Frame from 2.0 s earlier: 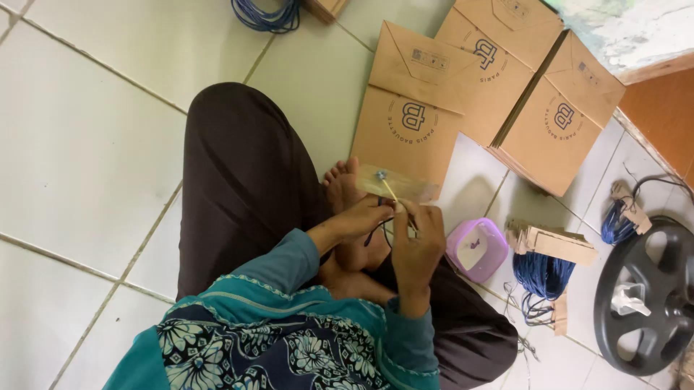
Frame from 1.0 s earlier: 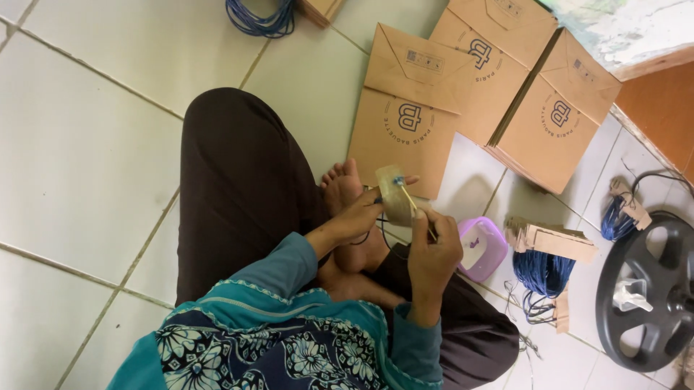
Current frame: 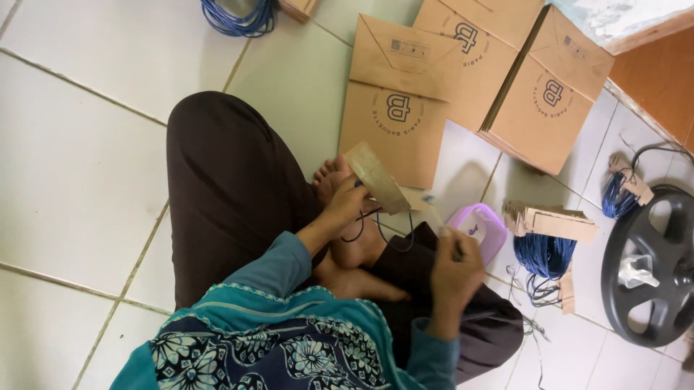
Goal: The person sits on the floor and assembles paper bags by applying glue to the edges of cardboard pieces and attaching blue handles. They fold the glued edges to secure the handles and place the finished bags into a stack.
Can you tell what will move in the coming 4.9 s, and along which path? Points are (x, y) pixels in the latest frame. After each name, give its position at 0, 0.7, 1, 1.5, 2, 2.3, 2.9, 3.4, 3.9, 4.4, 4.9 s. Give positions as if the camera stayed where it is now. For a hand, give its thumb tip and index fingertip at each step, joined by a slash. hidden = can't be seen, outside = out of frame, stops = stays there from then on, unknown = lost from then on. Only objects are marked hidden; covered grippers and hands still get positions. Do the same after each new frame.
brown paper bag: (397, 103) (397, 103) (397, 103) (397, 103) (383, 85) (384, 90) (382, 90) (392, 87) stops
blue cord handle with cardboard strip: (376, 182) (391, 175) (419, 168) (502, 178) (467, 187) (458, 187) (467, 193) (379, 189) (404, 167) (389, 168) (387, 169)
blue-tipped glue applicator stick: (438, 217) (484, 261) stops
left hand: (374, 184)/(380, 176) (378, 186)/(381, 174) (396, 192)/(409, 192) (383, 189)/(379, 172) (364, 158)/(377, 144) (361, 183)/(374, 161) (363, 166)/(371, 146) (387, 141)/(387, 136) (390, 143)/(389, 141) (386, 156)/(384, 154) (386, 158)/(385, 156)
right hand: (446, 231)/(448, 230) (397, 218)/(391, 221) (439, 211)/(430, 213) (472, 208)/(475, 211) (446, 222)/(445, 225) (439, 223)/(438, 227) (446, 228)/(444, 232) (379, 232)/(381, 229) (401, 198)/(407, 199) (370, 188)/(375, 194) (370, 188)/(374, 192)

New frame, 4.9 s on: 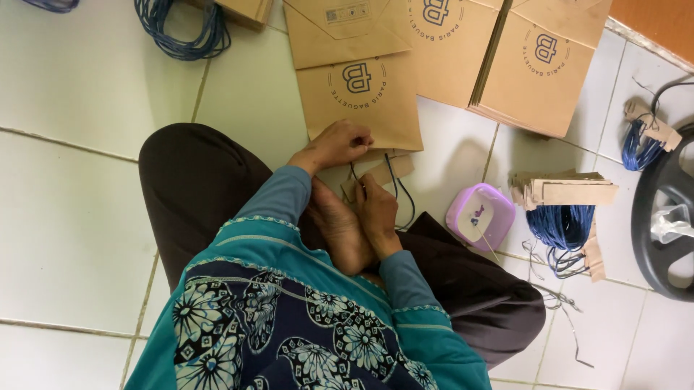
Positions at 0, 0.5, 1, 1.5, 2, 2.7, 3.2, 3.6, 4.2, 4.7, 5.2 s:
blue cord handle with cardboard strip: (383, 174) (383, 174) (383, 174) (383, 174) (383, 174) (383, 174) (383, 174) (383, 174) (383, 174) (383, 174) (393, 121)
left hand: (367, 150)/(367, 147) (367, 149)/(366, 147) (364, 150)/(363, 147) (363, 151)/(363, 148) (363, 150)/(360, 147) (364, 152)/(362, 148) (363, 150)/(361, 147) (365, 151)/(361, 146) (364, 151)/(362, 146) (380, 151)/(378, 144) (379, 151)/(406, 140)
right hand: (356, 183)/(362, 187) (355, 184)/(360, 185) (364, 170)/(373, 177) (387, 170)/(389, 164) (352, 178)/(355, 168) (350, 166)/(354, 169) (351, 165)/(353, 164) (386, 160)/(393, 161) (387, 158)/(393, 161) (407, 182)/(412, 175) (399, 199)/(401, 193)

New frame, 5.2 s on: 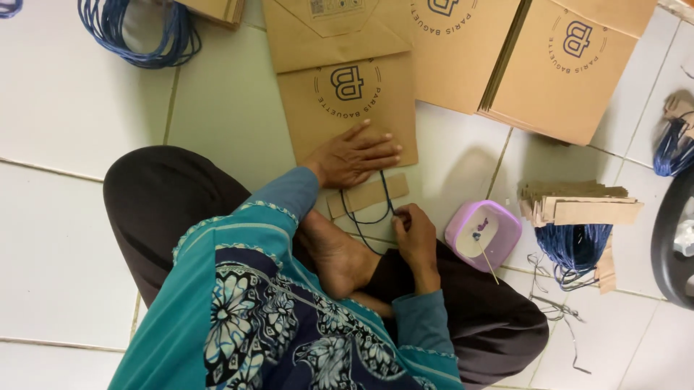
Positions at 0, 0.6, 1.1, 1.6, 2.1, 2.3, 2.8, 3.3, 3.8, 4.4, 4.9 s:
brown paper bag: (345, 78) (348, 82) (338, 95) stops
blue cord handle with cardboard strip: (368, 197) outside hidden outside hidden hidden hidden hidden hidden hidden hidden
blue-tipped glue applicator stick: (486, 258) (486, 258) (486, 258) (484, 251) (491, 247) (481, 249) (444, 240) (442, 245) (429, 247) (448, 244) (397, 253)
left hand: (372, 170)/(402, 160) (384, 170)/(401, 151) (383, 216)/(411, 214) (384, 223)/(395, 207) (391, 232)/(398, 215) (394, 235)/(402, 217) (398, 240)/(408, 222) (398, 246)/(413, 230) (398, 244)/(412, 227) (400, 252)/(413, 233) (404, 246)/(414, 237)
right hand: (394, 218)/(397, 212) (452, 242)/(453, 232) (366, 286)/(369, 281) (486, 259)/(488, 255) (495, 257)/(497, 254) (492, 271)/(494, 264) (455, 261)/(457, 256) (451, 266)/(455, 261) (440, 266)/(442, 262) (457, 265)/(460, 260) (408, 270)/(409, 268)

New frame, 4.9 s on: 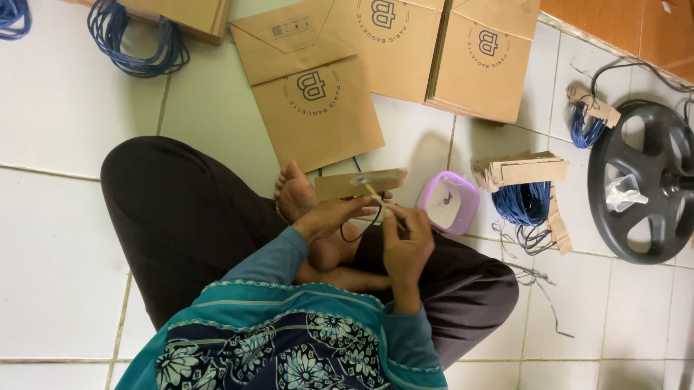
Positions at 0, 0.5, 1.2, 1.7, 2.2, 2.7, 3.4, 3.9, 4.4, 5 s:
blue-tipped glue applicator stick: (375, 195) (359, 194) (375, 200) (373, 202) (392, 204) (398, 204) (383, 205) (369, 208) (372, 209) (362, 207)
left hand: (380, 190)/(388, 191) (380, 195)/(382, 197) (381, 187)/(390, 190) (379, 196)/(381, 187) (375, 195)/(382, 180) (370, 192)/(383, 185) (370, 202)/(383, 194) (369, 211)/(384, 198) (367, 213)/(386, 200) (376, 212)/(382, 204)
right hand: (386, 209)/(387, 206) (369, 209)/(369, 205) (385, 214)/(387, 210) (382, 219)/(382, 214) (399, 218)/(398, 213) (405, 220)/(405, 215) (394, 219)/(393, 214) (382, 222)/(382, 219) (384, 222)/(383, 220) (376, 217)/(375, 215)

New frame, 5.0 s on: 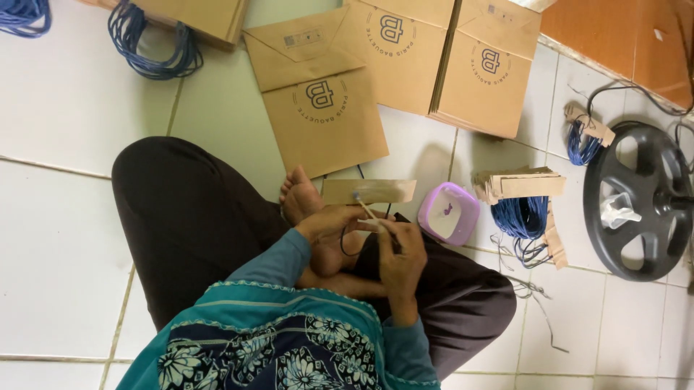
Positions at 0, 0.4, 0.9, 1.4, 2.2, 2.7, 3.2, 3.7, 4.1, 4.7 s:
blue cord handle with cardboard strip: (369, 193) (369, 194) (353, 183) (358, 186) (362, 191) stops
blue-tipped glue applicator stick: (369, 211) (363, 209) (451, 228) (451, 230) (361, 200) (357, 197) (358, 202) (379, 203) (364, 195) (347, 198)
left hand: (379, 218)/(385, 211) (379, 214)/(380, 211) (369, 202)/(377, 188) (375, 210)/(378, 196) (378, 211)/(380, 205) (378, 211)/(378, 206) (378, 214)/(376, 210) (380, 212)/(383, 202) (373, 211)/(374, 204) (381, 203)/(376, 211)
right hand: (380, 223)/(379, 220) (375, 221)/(373, 218) (457, 231)/(459, 230) (456, 232)/(457, 231) (370, 208)/(370, 202) (364, 205)/(364, 200) (369, 210)/(369, 204) (391, 213)/(392, 207) (373, 205)/(371, 200) (354, 209)/(354, 203)

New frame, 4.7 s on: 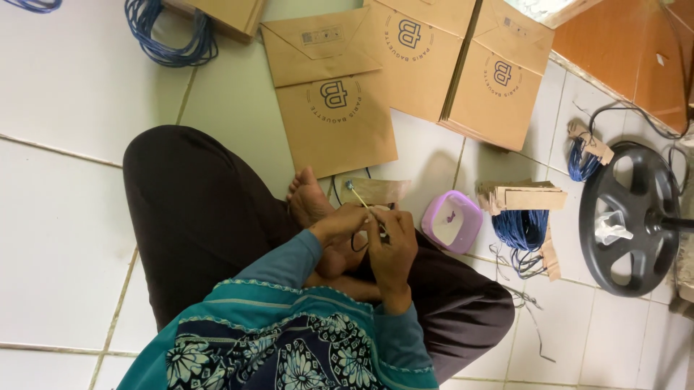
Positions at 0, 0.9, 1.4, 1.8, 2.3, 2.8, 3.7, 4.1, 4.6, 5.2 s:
blue cord handle with cardboard strip: (373, 194) (363, 157) (364, 158) (357, 166) (449, 162) (407, 170) (364, 171) (361, 177) stops
blue-tipped glue applicator stick: (361, 200) (466, 232) stops
left hand: (393, 207)/(386, 214) (370, 187)/(383, 156) (368, 190)/(387, 159) (360, 198)/(380, 171) (343, 180)/(343, 154) (349, 151)/(348, 147) (350, 156)/(348, 153) (354, 165)/(353, 161) stops
right hand: (371, 212)/(372, 207) (331, 261)/(341, 232) (320, 238)/(323, 222) (384, 228)/(383, 223) (462, 187)/(462, 184) (425, 194)/(429, 193) (385, 190)/(386, 186) (383, 176)/(383, 172) (377, 172)/(378, 169) (379, 172)/(379, 168)

